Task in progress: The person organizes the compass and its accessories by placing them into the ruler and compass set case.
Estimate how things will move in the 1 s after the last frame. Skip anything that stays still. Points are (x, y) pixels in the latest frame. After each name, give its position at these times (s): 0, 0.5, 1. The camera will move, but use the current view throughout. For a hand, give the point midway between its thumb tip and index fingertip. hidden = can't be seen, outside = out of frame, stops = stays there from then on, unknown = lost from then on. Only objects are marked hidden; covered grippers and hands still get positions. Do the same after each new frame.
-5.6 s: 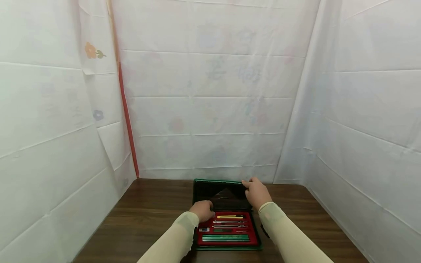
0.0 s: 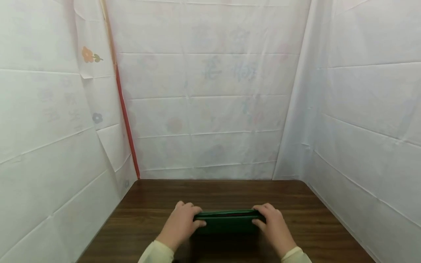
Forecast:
green zippered compass set case: (228, 221) (227, 215) (226, 211)
left hand: (200, 223) (215, 208) (214, 205)
right hand: (245, 219) (241, 201) (252, 222)

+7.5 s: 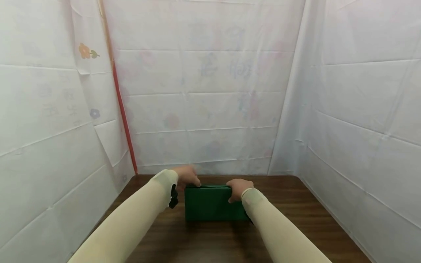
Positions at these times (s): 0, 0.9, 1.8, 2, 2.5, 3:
left hand: (190, 184) (178, 191) (177, 216) (175, 220) (182, 194) (190, 203)
right hand: (221, 198) (221, 197) (221, 196) (221, 197) (222, 198) (232, 205)

